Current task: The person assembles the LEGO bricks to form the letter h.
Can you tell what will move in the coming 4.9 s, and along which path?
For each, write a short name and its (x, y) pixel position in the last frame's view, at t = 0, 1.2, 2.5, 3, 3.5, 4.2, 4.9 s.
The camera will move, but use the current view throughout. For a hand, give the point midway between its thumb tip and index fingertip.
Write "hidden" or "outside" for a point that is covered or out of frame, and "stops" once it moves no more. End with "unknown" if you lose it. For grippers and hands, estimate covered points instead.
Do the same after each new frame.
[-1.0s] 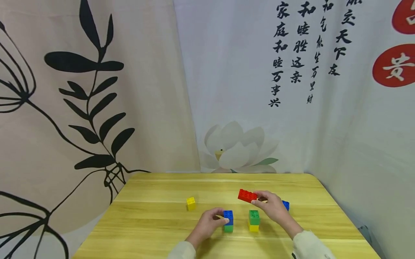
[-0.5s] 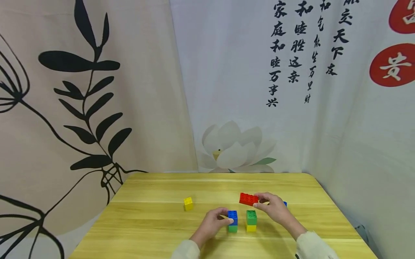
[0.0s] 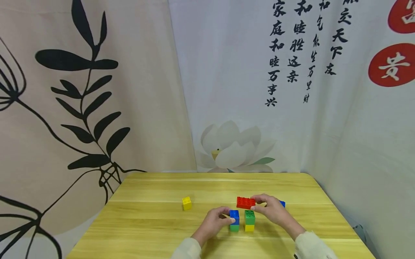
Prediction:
long red LEGO brick: (246, 203) (243, 209) stops
right hand: (246, 203) (242, 208) (242, 210) (242, 210) (246, 211) (246, 212) (242, 211)

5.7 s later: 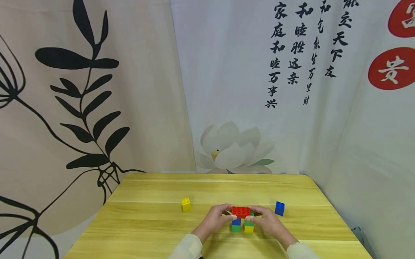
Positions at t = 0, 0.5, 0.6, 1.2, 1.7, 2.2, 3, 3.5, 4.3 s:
long red LEGO brick: (241, 212) (233, 212) (231, 212) (218, 211) stops
blue and green LEGO stack: (236, 225) (228, 225) (226, 225) (214, 224) stops
green and yellow LEGO stack: (249, 225) (241, 224) (239, 225) (228, 223) stops
left hand: (233, 212) (225, 211) (222, 211) (210, 211) (210, 211) (210, 211) (210, 211) (200, 215) (187, 203)
right hand: (243, 212) (234, 211) (232, 211) (220, 211) (219, 210) (222, 212) (223, 212) (222, 207) (222, 208)

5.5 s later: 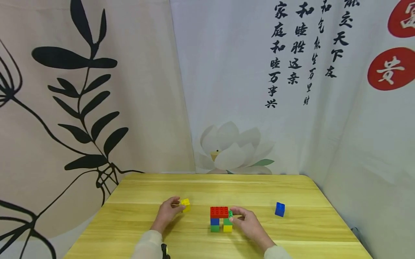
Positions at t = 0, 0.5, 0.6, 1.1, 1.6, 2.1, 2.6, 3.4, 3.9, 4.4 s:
small yellow LEGO brick: (185, 205) (185, 205) (185, 205) (187, 200) (192, 196) (198, 196) (203, 197) (212, 200) (214, 203) (215, 206)
left hand: (178, 201) (179, 204) (180, 204) (181, 198) (187, 195) (192, 194) (197, 195) (207, 197) (209, 200) (210, 203)

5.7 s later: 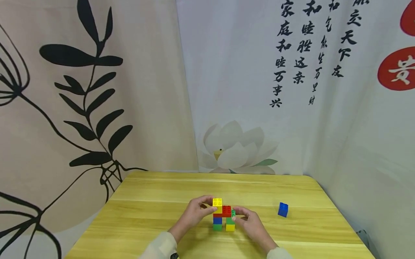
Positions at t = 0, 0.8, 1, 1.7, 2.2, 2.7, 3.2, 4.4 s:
small blue LEGO brick: (283, 209) (283, 209) (283, 209) (283, 209) (283, 209) (283, 210) (280, 212) (248, 197)
right hand: (228, 212) (236, 212) (245, 209) (271, 199) (286, 197) (281, 202) (276, 208) (247, 193)

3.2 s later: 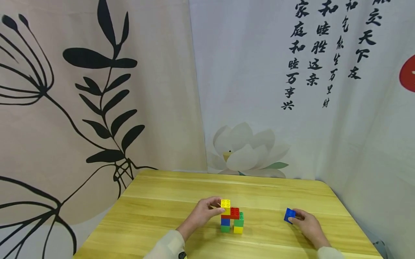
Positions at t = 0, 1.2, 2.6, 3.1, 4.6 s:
small blue LEGO brick: (290, 216) (258, 199) (227, 198) stops
right hand: (286, 212) (256, 196) (224, 194) (223, 196) (222, 197)

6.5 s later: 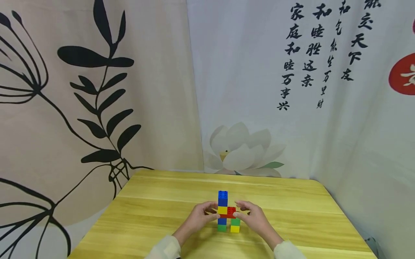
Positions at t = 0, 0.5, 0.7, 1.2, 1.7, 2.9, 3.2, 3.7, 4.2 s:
small blue LEGO brick: (223, 199) (223, 199) (223, 199) (223, 197) (223, 190) (221, 194) (221, 195) (221, 198) (222, 201)
left hand: (216, 209) (215, 213) (215, 214) (215, 214) (215, 213) (216, 218) (216, 220) stops
right hand: (229, 207) (234, 215) (234, 216) (234, 216) (234, 217) (234, 221) stops

